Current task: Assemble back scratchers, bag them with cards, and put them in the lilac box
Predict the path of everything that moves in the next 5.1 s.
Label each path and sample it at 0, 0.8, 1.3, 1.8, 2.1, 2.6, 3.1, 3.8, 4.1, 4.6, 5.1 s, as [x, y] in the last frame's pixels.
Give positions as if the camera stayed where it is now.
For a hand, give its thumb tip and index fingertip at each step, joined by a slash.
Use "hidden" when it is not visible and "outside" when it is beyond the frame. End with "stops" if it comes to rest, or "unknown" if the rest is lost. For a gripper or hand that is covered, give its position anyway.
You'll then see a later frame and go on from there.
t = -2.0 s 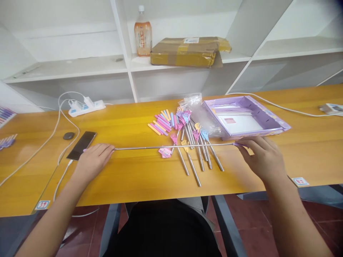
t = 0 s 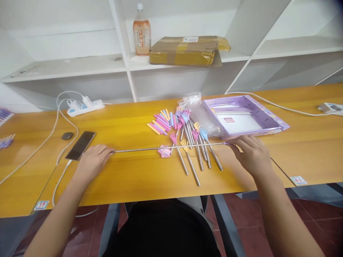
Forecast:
purple telescopic back scratcher: [166, 147] [160, 147] [156, 139] [147, 134] [141, 127] [140, 128] [152, 139] [154, 137] [171, 130] [157, 141] [157, 140]
clear plastic sleeve bag: hidden hidden hidden hidden [202, 113] [201, 101] [140, 133] [147, 142] [135, 136] [108, 129] [119, 128]
left hand: [111, 153]/[113, 152] [129, 153]/[129, 153] [151, 143]/[149, 144] [144, 138]/[144, 141] [138, 135]/[139, 135] [138, 135]/[138, 134] [155, 148]/[156, 149] [156, 153]/[154, 158] [148, 143]/[147, 147] [121, 127]/[123, 133] [135, 132]/[135, 133]
right hand: [227, 143]/[226, 143] [211, 140]/[208, 141] [171, 132]/[171, 137] [183, 119]/[182, 119] [201, 118]/[207, 116] [203, 114]/[206, 112] [154, 149]/[154, 142] [153, 144]/[152, 144] [170, 127]/[168, 131] [159, 144]/[158, 146] [160, 143]/[159, 142]

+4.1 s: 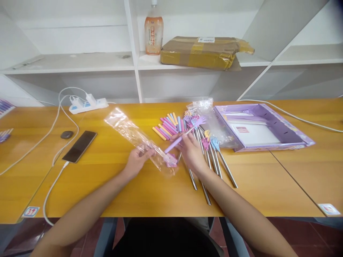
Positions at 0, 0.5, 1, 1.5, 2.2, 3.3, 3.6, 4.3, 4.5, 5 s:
purple telescopic back scratcher: [181, 138] [163, 148] [164, 148] [164, 149] [148, 144] [149, 143] [145, 142] [148, 140] [149, 138] [151, 141]
clear plastic sleeve bag: [140, 141] [111, 131] [123, 131] [137, 139] [128, 132] [148, 143] [144, 144] [145, 137] [145, 134] [148, 135]
left hand: [154, 150]/[152, 154] [125, 130]/[126, 136] [140, 137]/[140, 138] [146, 141]/[146, 142] [137, 135]/[137, 137] [153, 148]/[154, 151] [152, 148]/[151, 148] [156, 153]/[156, 152] [160, 159]/[157, 153] [161, 162]/[159, 155]
right hand: [181, 135]/[177, 139] [166, 152]/[165, 153] [168, 151]/[165, 150] [166, 153]/[164, 152] [166, 160]/[164, 153] [159, 163]/[161, 163] [161, 167]/[157, 157] [160, 162]/[162, 163] stops

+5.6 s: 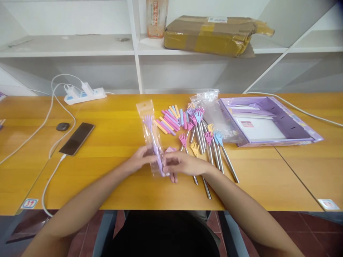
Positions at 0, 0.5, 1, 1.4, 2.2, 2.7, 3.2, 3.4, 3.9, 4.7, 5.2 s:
purple telescopic back scratcher: [154, 146] [153, 172] [159, 183] [160, 193] [160, 196] [161, 195] [159, 195] stops
clear plastic sleeve bag: [152, 139] [153, 174] [159, 185] [160, 194] [160, 197] [161, 196] [159, 196] stops
small pink label card: hidden hidden [171, 153] [171, 152] [161, 151] [163, 146] [164, 144] [164, 146] [164, 148] [164, 148] [164, 152]
left hand: [159, 156]/[158, 151] [147, 136]/[144, 139] [155, 143]/[151, 144] [155, 143]/[154, 152] [155, 144]/[156, 152] [163, 155]/[159, 148] [162, 154]/[164, 147] [163, 155]/[164, 147] [163, 156]/[165, 150] [160, 155]/[164, 142] [161, 156]/[163, 149]
right hand: [163, 175]/[166, 173] [163, 165]/[168, 168] [172, 152]/[176, 151] [173, 151]/[174, 149] [163, 154]/[162, 154] [168, 147]/[168, 149] [171, 143]/[172, 143] [170, 144]/[171, 144] [163, 151]/[164, 147] [176, 142]/[163, 143] [175, 142]/[162, 144]

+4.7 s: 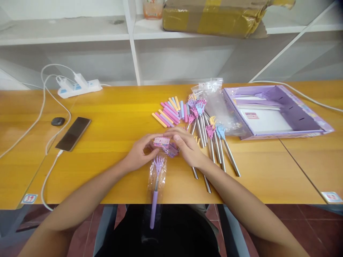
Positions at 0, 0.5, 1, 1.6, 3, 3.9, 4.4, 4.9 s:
purple telescopic back scratcher: [156, 191] [156, 192] [158, 195] [160, 190] [161, 159] hidden hidden hidden
clear plastic sleeve bag: [155, 191] [156, 193] [158, 195] [160, 191] [158, 154] hidden hidden hidden
small pink label card: [162, 142] [162, 147] [161, 150] [161, 147] [144, 120] hidden hidden hidden
left hand: [159, 150]/[163, 137] [160, 151]/[162, 143] [162, 155]/[166, 144] [160, 151]/[158, 137] [137, 127]/[140, 125] [145, 136]/[148, 133] [147, 136]/[148, 133] [152, 133]/[154, 131]
right hand: [175, 136]/[161, 137] [174, 136]/[160, 138] [168, 140]/[159, 139] [161, 144]/[163, 148] [158, 157]/[163, 158] [238, 112]/[242, 106] [247, 108]/[241, 109] [226, 114]/[226, 122]

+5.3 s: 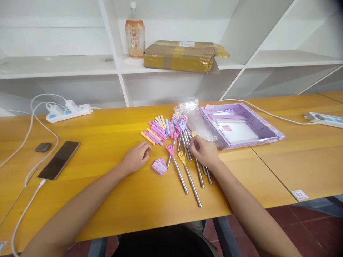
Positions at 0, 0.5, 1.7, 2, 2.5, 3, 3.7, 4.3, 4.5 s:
yellow-claw telescopic back scratcher: [190, 178] [190, 178] [193, 174] [199, 157] [199, 138] [200, 133] [199, 130] [180, 116] [171, 118]
yellow handle grip: [148, 138] [148, 138] [148, 138] [148, 138] [148, 138] [148, 139] [136, 139] [146, 144] [146, 143]
left hand: [146, 152]/[151, 151] [144, 141]/[142, 132] [155, 144]/[144, 129] [152, 143]/[143, 130] [151, 142]/[147, 134] [148, 140]/[146, 135] [137, 143]/[134, 135] [149, 145]/[152, 146] [150, 144]/[153, 145]
right hand: [191, 143]/[192, 144] [180, 139]/[188, 144] [190, 149]/[194, 152] [205, 135]/[208, 132] [213, 122]/[204, 120] [216, 120]/[209, 117] [211, 116]/[205, 114] [196, 94]/[188, 97] [189, 98]/[181, 96]

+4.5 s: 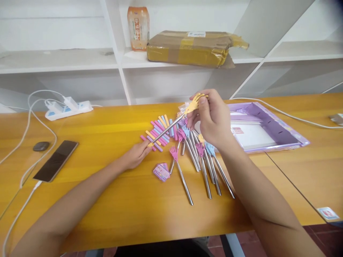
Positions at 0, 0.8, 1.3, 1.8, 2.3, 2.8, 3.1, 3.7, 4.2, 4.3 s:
yellow-claw telescopic back scratcher: [176, 121] [171, 124] [169, 124] [155, 135] [152, 132] [156, 112] [157, 109] [169, 89] [167, 93] [167, 93]
yellow handle grip: [147, 146] [146, 146] [145, 146] [145, 145] [141, 139] [137, 116] [130, 113] [73, 96] [76, 98] [79, 100]
left hand: [152, 147]/[155, 147] [151, 146]/[153, 149] [151, 144]/[150, 150] [151, 143]/[150, 150] [149, 136]/[146, 142] [148, 116]/[148, 118] [139, 112]/[140, 113] [88, 94]/[85, 94] [88, 97]/[87, 98] [88, 97]/[88, 99]
right hand: [199, 97]/[188, 93] [191, 102]/[182, 101] [188, 107]/[180, 107] [167, 124]/[164, 120] [170, 124]/[165, 125] [184, 104]/[176, 109] [193, 99]/[189, 111] [255, 78]/[257, 84] [249, 83]/[251, 91] [246, 86]/[248, 92]

